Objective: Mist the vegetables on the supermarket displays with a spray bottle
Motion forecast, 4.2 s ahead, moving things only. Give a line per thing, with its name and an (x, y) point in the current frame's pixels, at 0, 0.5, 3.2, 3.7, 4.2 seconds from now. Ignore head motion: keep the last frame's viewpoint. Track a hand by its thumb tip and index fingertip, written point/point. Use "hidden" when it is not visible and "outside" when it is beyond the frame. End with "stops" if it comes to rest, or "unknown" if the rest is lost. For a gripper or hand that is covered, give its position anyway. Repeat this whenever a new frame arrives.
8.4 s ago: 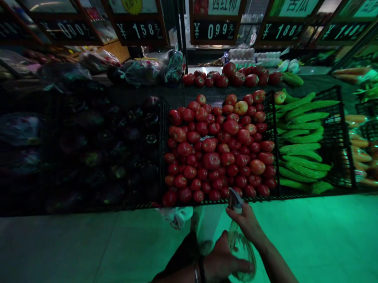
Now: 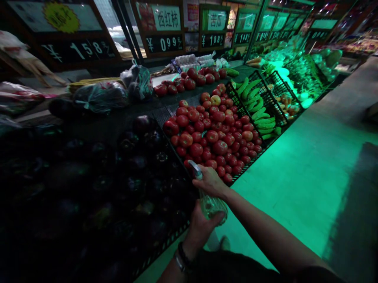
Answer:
clear spray bottle: (210, 198) (228, 226) (213, 276) (192, 270) (131, 255)
left hand: (223, 213)/(211, 200) (243, 252)/(228, 223) unknown
right hand: (196, 181)/(195, 177) (214, 199)/(212, 189) (197, 262)/(190, 237) (173, 253)/(172, 228) (103, 228)/(118, 213)

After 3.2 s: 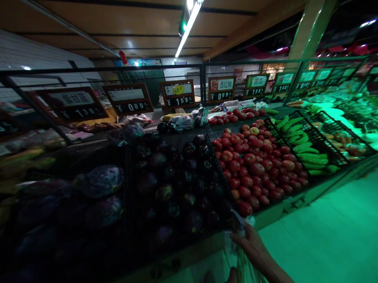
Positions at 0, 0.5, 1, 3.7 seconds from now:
clear spray bottle: (246, 253) (229, 238) (194, 203) (148, 163)
right hand: (233, 234)/(228, 219) (217, 217)/(215, 206) (186, 180)/(190, 179) (141, 151)/(144, 150)

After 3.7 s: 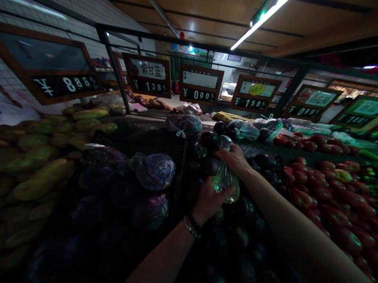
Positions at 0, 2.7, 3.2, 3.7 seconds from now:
clear spray bottle: (226, 175) outside (210, 257) (191, 193)
left hand: (235, 189)/(223, 183) outside outside/(206, 262) (193, 216)/(189, 202)
right hand: (218, 153)/(219, 153) outside/(228, 266) (207, 217)/(207, 213) (190, 170)/(193, 169)

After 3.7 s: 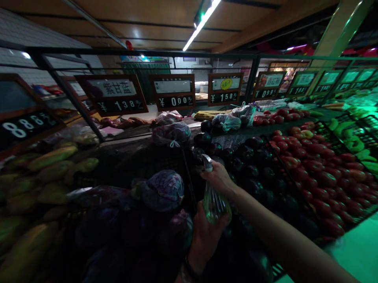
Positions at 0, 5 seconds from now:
clear spray bottle: (214, 195) outside
left hand: (228, 214)/(214, 204) outside
right hand: (203, 175)/(205, 173) (167, 276)/(170, 272)

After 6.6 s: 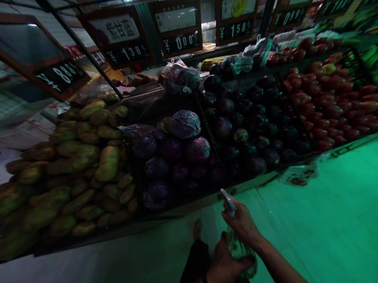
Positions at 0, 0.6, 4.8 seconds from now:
clear spray bottle: (239, 236) (212, 211) (159, 234)
left hand: (254, 264)/(240, 238) (221, 240)/(213, 217) (159, 261)/(174, 238)
right hand: (224, 212)/(226, 211) (201, 187)/(205, 186) (145, 213)/(158, 211)

